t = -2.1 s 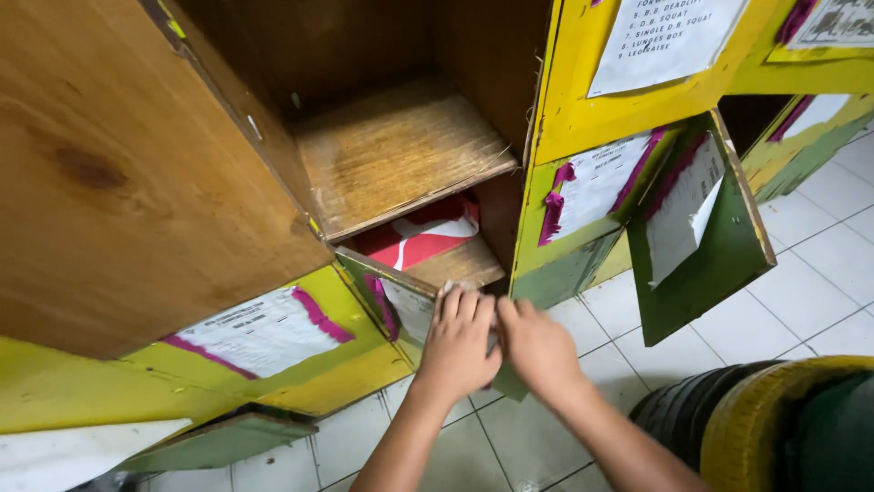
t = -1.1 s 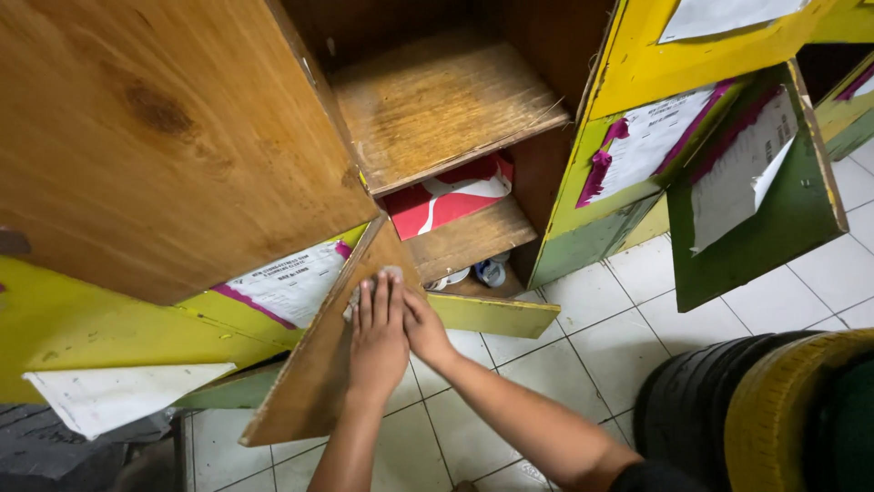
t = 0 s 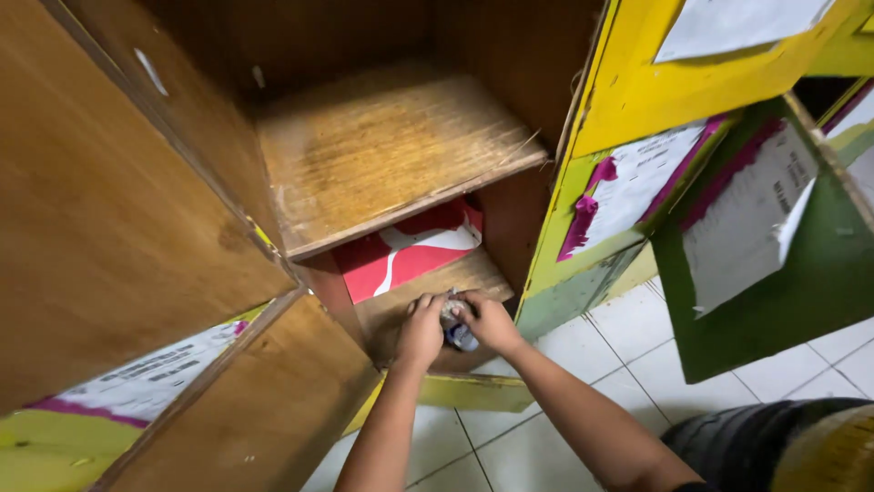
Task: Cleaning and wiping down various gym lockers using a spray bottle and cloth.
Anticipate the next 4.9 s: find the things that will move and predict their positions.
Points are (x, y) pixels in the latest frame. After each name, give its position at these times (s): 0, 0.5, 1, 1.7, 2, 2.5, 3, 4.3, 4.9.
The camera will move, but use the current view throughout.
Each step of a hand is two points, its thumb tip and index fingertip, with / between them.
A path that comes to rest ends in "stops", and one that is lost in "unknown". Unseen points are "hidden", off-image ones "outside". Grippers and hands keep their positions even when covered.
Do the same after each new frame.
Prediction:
gray cleaning cloth: (452, 309) (451, 279) (447, 277) (453, 270) (456, 276) (443, 295) (444, 301) (442, 297) (443, 287)
left hand: (433, 318)/(445, 298) (442, 288)/(444, 271) (450, 297)/(443, 276) (458, 289)/(451, 270) (458, 293)/(454, 275) (439, 313)/(431, 295) (443, 320)/(435, 302) (448, 315)/(435, 293) (446, 305)/(432, 285)
right hand: (455, 313)/(454, 299) (457, 280)/(456, 270) (451, 295)/(444, 273) (459, 287)/(454, 265) (461, 291)/(456, 269) (441, 321)/(434, 295) (447, 324)/(442, 300) (448, 319)/(441, 296) (444, 308)/(438, 286)

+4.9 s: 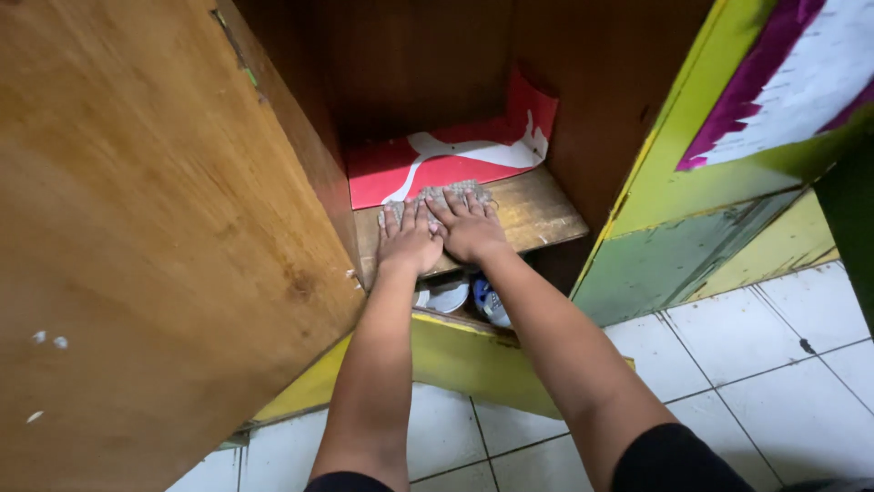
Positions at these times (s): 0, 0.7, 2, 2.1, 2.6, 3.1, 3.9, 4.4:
gray cleaning cloth: (434, 202) (465, 215) (474, 209) (472, 212) (468, 204) (477, 205) stops
left hand: (436, 230)/(421, 203) (481, 278)/(457, 208) (494, 276)/(471, 205) (497, 276)/(470, 207) (496, 266)/(467, 198) (496, 259)/(476, 203) (503, 266)/(477, 204) (497, 266)/(481, 215)
right hand: (431, 228)/(428, 200) (470, 240)/(465, 208) (480, 231)/(479, 199) (481, 231)/(479, 198) (477, 220)/(476, 187) (486, 227)/(488, 192) (489, 224)/(491, 190) (490, 231)/(490, 198)

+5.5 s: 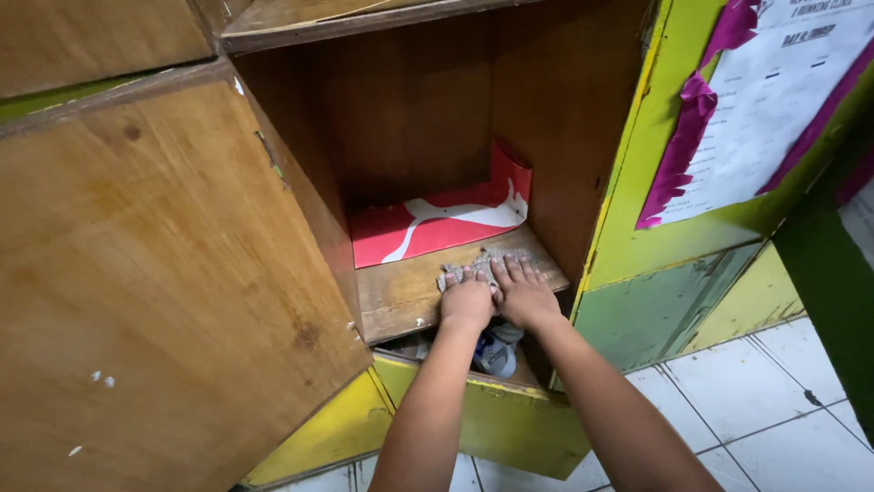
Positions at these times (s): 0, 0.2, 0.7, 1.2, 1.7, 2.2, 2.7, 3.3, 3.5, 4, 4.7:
gray cleaning cloth: (483, 268) (484, 269) (486, 267) (486, 264) (481, 269) (411, 291) (439, 288) (489, 264) (488, 257) (490, 256) (492, 263)
left hand: (494, 297)/(480, 271) (492, 301)/(479, 277) (502, 330)/(488, 273) (503, 325)/(489, 267) (492, 314)/(472, 272) (423, 325)/(397, 296) (468, 343)/(432, 290) (514, 314)/(486, 263) (516, 311)/(484, 256) (519, 314)/(487, 255) (498, 299)/(493, 261)
right hand: (493, 290)/(495, 259) (494, 293)/(496, 261) (494, 284)/(498, 254) (494, 279)/(495, 248) (485, 290)/(485, 260) (417, 315)/(412, 282) (454, 309)/(450, 279) (504, 279)/(501, 248) (501, 270)/(498, 242) (502, 268)/(501, 241) (503, 282)/(504, 255)

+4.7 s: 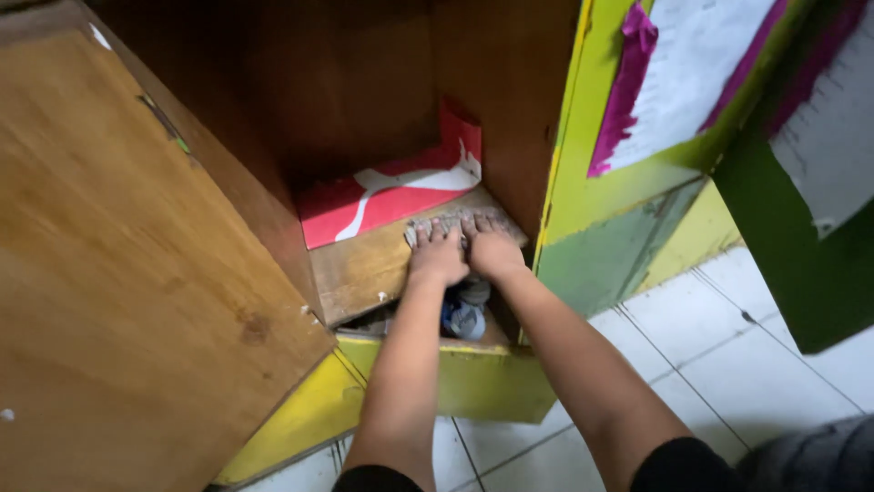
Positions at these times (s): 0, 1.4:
gray cleaning cloth: (453, 227) (525, 313)
plain yellow-green locker door: (467, 381) (400, 345)
left hand: (463, 263)/(455, 224) (497, 325)/(503, 322)
right hand: (467, 245)/(465, 217) (552, 300)/(546, 289)

